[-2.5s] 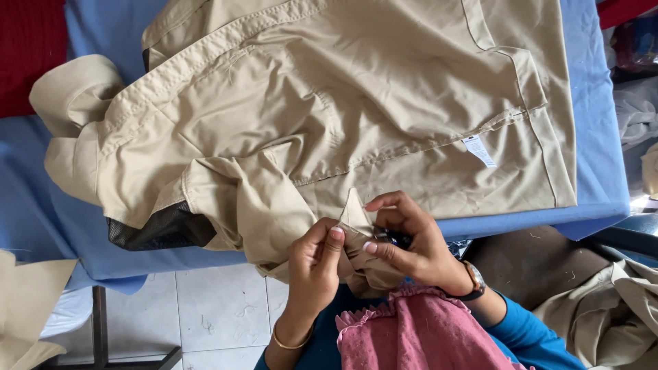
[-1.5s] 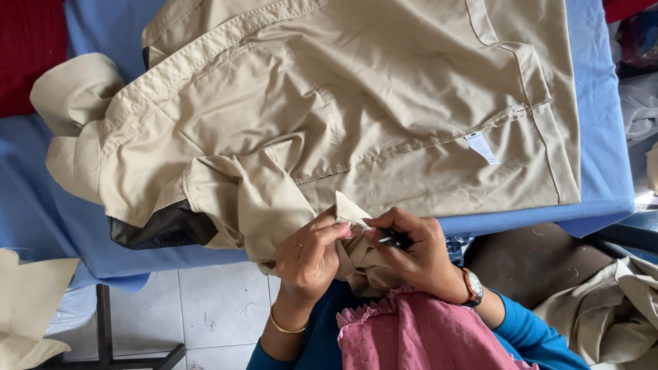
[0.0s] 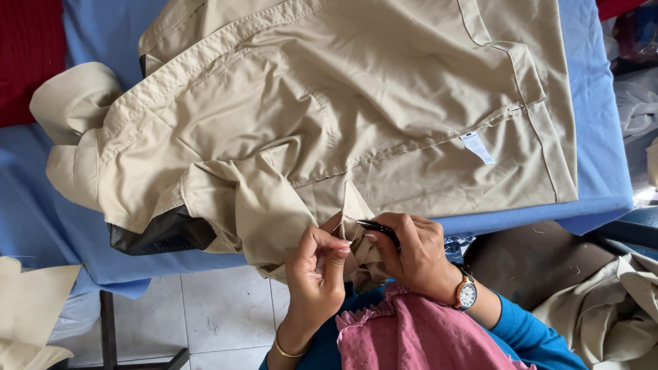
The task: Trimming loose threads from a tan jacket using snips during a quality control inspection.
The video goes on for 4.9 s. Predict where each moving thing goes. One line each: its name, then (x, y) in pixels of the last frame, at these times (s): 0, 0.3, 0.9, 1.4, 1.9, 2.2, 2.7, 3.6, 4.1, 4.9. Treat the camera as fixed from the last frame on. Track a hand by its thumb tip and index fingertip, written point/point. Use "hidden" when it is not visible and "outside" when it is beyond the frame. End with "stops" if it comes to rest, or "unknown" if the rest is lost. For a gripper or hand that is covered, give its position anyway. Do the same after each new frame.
black thread snips: (378, 228) (378, 228) (366, 228) (369, 227) (361, 227) (365, 226) (379, 228) (384, 233) (405, 221) (439, 239)
left hand: (343, 245)/(343, 249) (335, 240)/(337, 243) (331, 231)/(330, 222) (335, 236)/(334, 228) (338, 236)/(335, 231) (331, 239)/(330, 233) (352, 242)/(346, 246) (352, 242)/(349, 240) (358, 250)/(353, 249) (349, 279)/(307, 218)
right hand: (373, 234)/(380, 220) (372, 233)/(379, 221) (359, 235)/(370, 217) (360, 237)/(371, 218) (357, 238)/(369, 223) (364, 236)/(371, 218) (376, 237)/(376, 217) (380, 242)/(385, 225) (396, 245)/(370, 196) (400, 249)/(404, 221)

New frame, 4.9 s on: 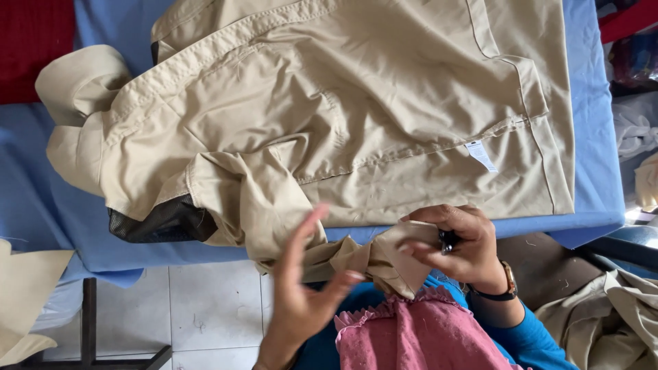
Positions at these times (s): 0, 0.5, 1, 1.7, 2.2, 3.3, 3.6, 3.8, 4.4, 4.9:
black thread snips: (446, 241) (425, 292) (405, 284) (427, 226) (415, 233) (416, 237) (413, 238) (410, 238) (413, 240) (427, 226)
left hand: (358, 274)/(320, 212) (379, 230)/(378, 225) (373, 239)/(382, 231) (367, 244)/(375, 251) (375, 245)/(372, 266) (375, 247)/(379, 263) (371, 247)/(376, 261) (371, 246)/(374, 262) (376, 251)/(382, 261) (378, 247)/(379, 263)
right hand: (407, 249)/(412, 222) (405, 265)/(404, 252) (383, 286)/(378, 258) (418, 240)/(403, 217) (401, 249)/(390, 234) (403, 250)/(396, 240) (400, 251)/(395, 236) (400, 252)/(395, 235) (403, 257)/(397, 239) (423, 249)/(405, 227)

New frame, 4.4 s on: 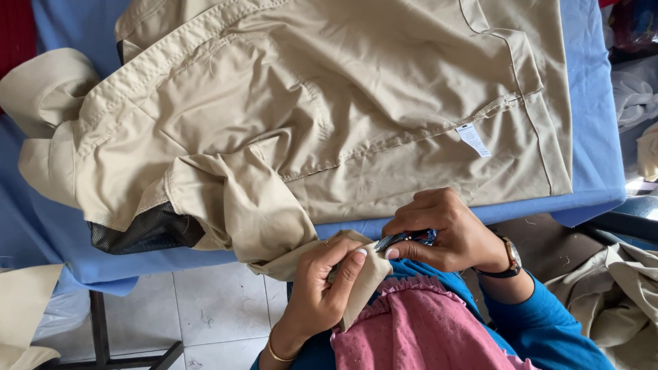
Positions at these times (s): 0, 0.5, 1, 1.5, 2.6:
tan jacket: (304, 123) (306, 123) (299, 125) (291, 127) (311, 120)
black thread snips: (400, 238) (414, 223) (453, 217) (431, 240) (527, 145)
left hand: (360, 254)/(369, 262) (361, 251)/(364, 265) (321, 267)/(350, 247) (340, 243)/(326, 180) (160, 246)/(159, 245)
right hand: (389, 257)/(383, 238) (409, 249)/(392, 225) (423, 217)/(431, 236) (409, 228)/(420, 237) (504, 134)/(504, 151)

